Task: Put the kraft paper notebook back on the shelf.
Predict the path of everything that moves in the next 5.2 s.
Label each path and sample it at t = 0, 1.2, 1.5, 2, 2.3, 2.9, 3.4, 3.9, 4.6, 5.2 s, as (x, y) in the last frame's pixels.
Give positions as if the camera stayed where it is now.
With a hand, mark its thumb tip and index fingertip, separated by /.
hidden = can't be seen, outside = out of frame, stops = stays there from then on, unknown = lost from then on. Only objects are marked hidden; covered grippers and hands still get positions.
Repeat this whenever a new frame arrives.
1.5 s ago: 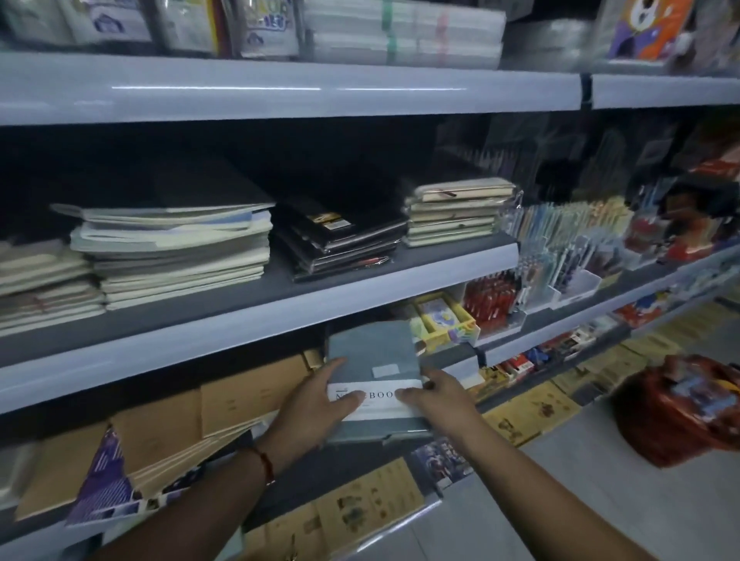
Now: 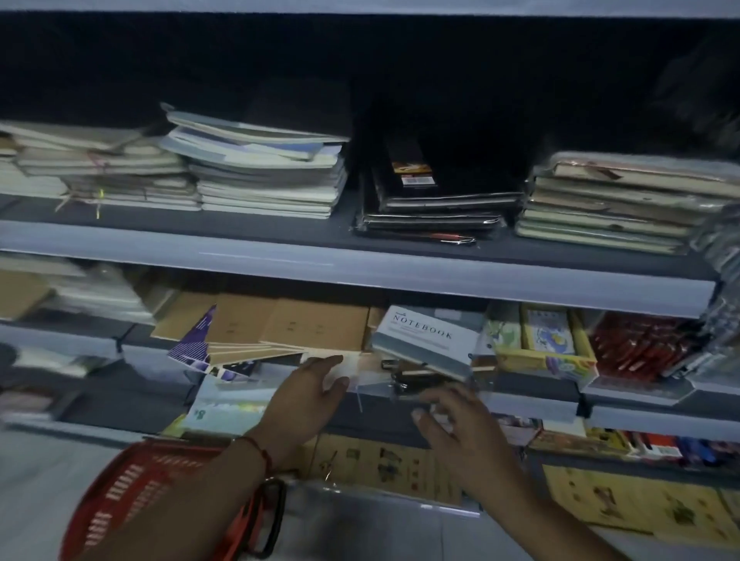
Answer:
kraft paper notebook with long title: (376, 320) (375, 319) (371, 321) (345, 332) (340, 330) (261, 363) (189, 409) outside outside outside
left hand: (345, 377)/(341, 357) (379, 314)/(377, 329) (373, 331)/(370, 337) (346, 365)/(347, 370) (339, 353)/(342, 347) (238, 411)/(251, 403) (173, 437)/(142, 373) outside outside outside
right hand: (412, 413)/(408, 408) (446, 332)/(429, 351) (443, 336)/(429, 352) (434, 344)/(423, 357) (427, 341)/(419, 352) (353, 366)/(352, 384) (273, 418)/(264, 376) (93, 477)/(66, 444) outside outside

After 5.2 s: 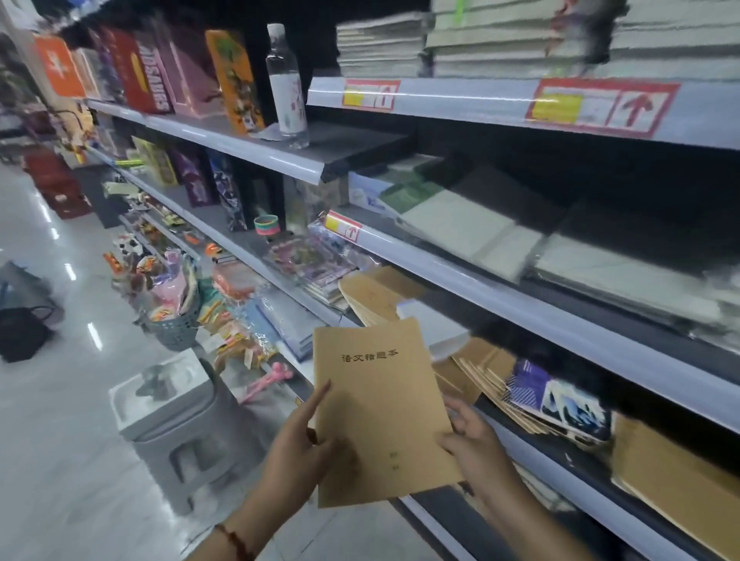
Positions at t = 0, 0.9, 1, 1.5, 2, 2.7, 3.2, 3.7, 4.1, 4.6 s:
kraft paper notebook with long title: (382, 411) (331, 290) (335, 286) (341, 279) (348, 274) (343, 264) (343, 269) hidden hidden hidden
left hand: (340, 436)/(329, 378) (313, 300)/(329, 278) (317, 295)/(331, 275) (326, 307)/(338, 289) (330, 297)/(353, 287) (336, 297)/(352, 291) (358, 343)/(401, 340) outside unknown
right hand: (443, 442)/(431, 401) (358, 339)/(363, 311) (358, 339)/(364, 310) (338, 329)/(372, 307) (349, 320)/(369, 301) (358, 312)/(372, 300) (396, 410)/(437, 406) outside unknown

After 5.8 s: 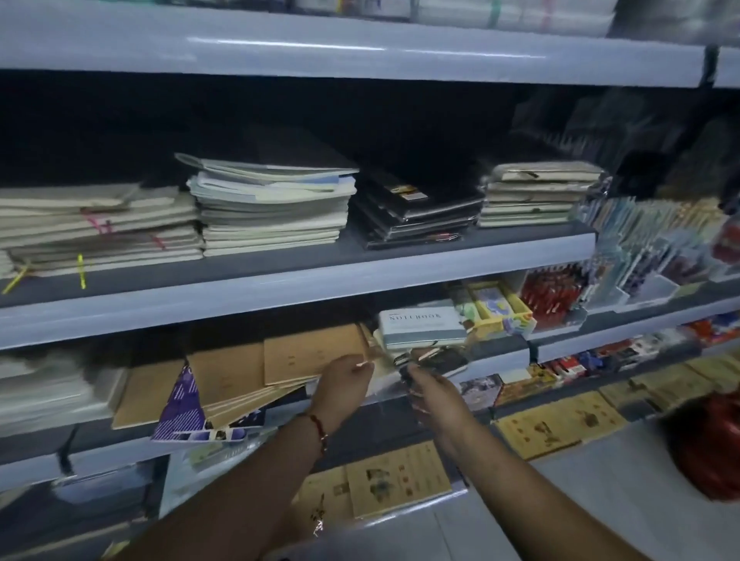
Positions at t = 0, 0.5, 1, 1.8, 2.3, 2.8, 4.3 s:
kraft paper notebook with long title: hidden hidden hidden (364, 339) (364, 356) (393, 380) hidden
right hand: (403, 361)/(401, 378) (414, 319)/(406, 343) (420, 313)/(419, 339) (418, 318)/(416, 340) (402, 341)/(402, 358) (424, 410)/(414, 396) outside

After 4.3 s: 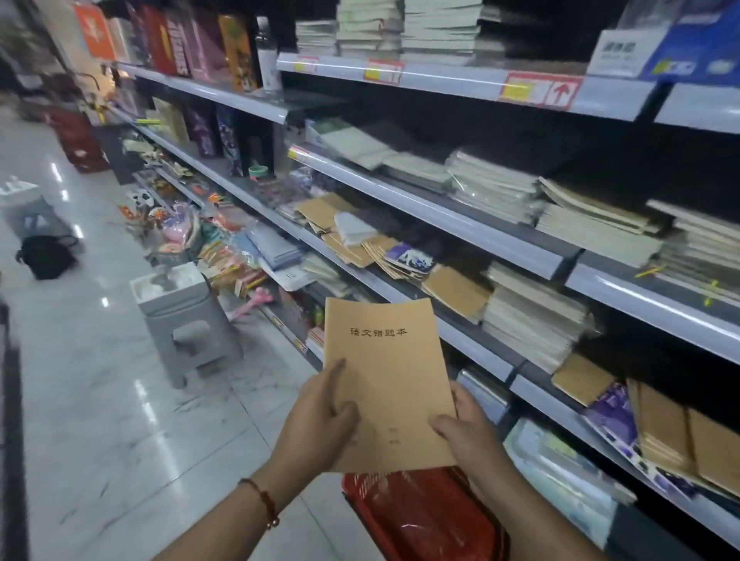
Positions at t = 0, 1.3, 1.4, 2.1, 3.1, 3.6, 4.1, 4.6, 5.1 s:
kraft paper notebook with long title: (385, 384) (281, 223) (286, 219) (307, 211) (320, 209) stops
left hand: (350, 400)/(342, 355) (253, 215)/(259, 203) (255, 214)/(264, 201) (278, 219)/(289, 213) (296, 211)/(310, 210) (303, 220)/(333, 228) (346, 332)/(390, 332) (523, 481)/(583, 482) outside
right hand: (432, 420)/(424, 386) (286, 228)/(290, 216) (289, 224)/(293, 213) (283, 222)/(305, 217) (307, 220)/(322, 213) (317, 255)/(341, 251) (334, 364)/(372, 377) (520, 551)/outside outside

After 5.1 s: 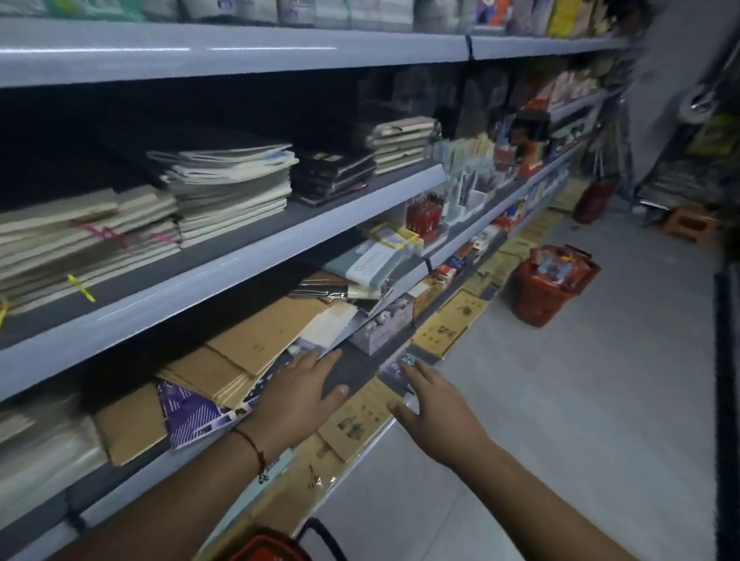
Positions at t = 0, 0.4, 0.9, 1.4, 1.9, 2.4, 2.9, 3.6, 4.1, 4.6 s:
kraft paper notebook with short title: hidden hidden hidden (322, 279) (327, 281) (314, 291) (320, 314) (340, 361) outside hidden
left hand: (345, 383)/(336, 346) (362, 330)/(341, 312) (332, 296)/(337, 296) (332, 286)/(337, 293) (321, 303)/(324, 307) (302, 327)/(296, 328) (312, 349)/(302, 349) (316, 420)/(275, 390) outside unknown
right hand: (387, 399)/(399, 357) (391, 334)/(386, 309) (377, 272)/(368, 297) (360, 268)/(352, 282) (361, 263)/(358, 281) (355, 271)/(350, 287) (341, 317)/(330, 312) (351, 353)/(337, 349) outside unknown

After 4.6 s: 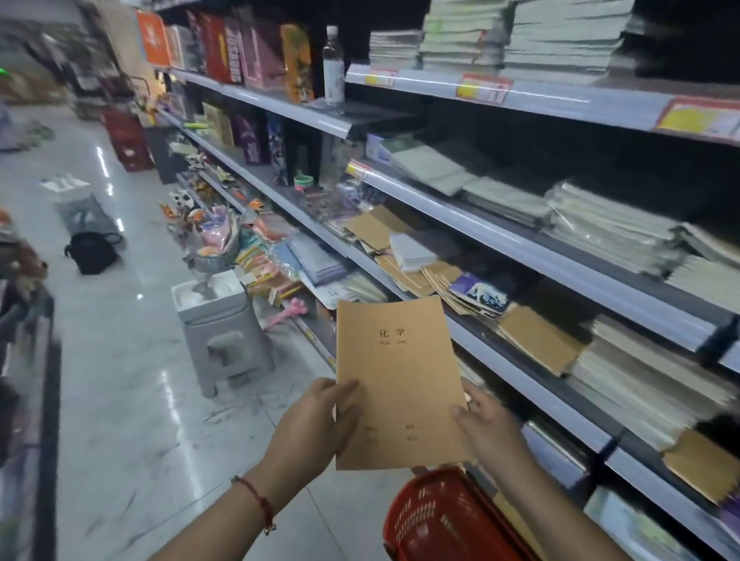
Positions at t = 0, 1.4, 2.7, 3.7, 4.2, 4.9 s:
kraft paper notebook with short title: (400, 383) (337, 214) (362, 212) (352, 202) hidden hidden
left hand: (357, 402)/(356, 374) (319, 230)/(328, 223) (349, 231)/(367, 227) (356, 238)/(386, 243) (409, 361)/(456, 363) outside
right hand: (455, 406)/(447, 377) (362, 249)/(362, 236) (365, 242)/(376, 228) (376, 260)/(399, 257) (405, 401)/(447, 422) outside

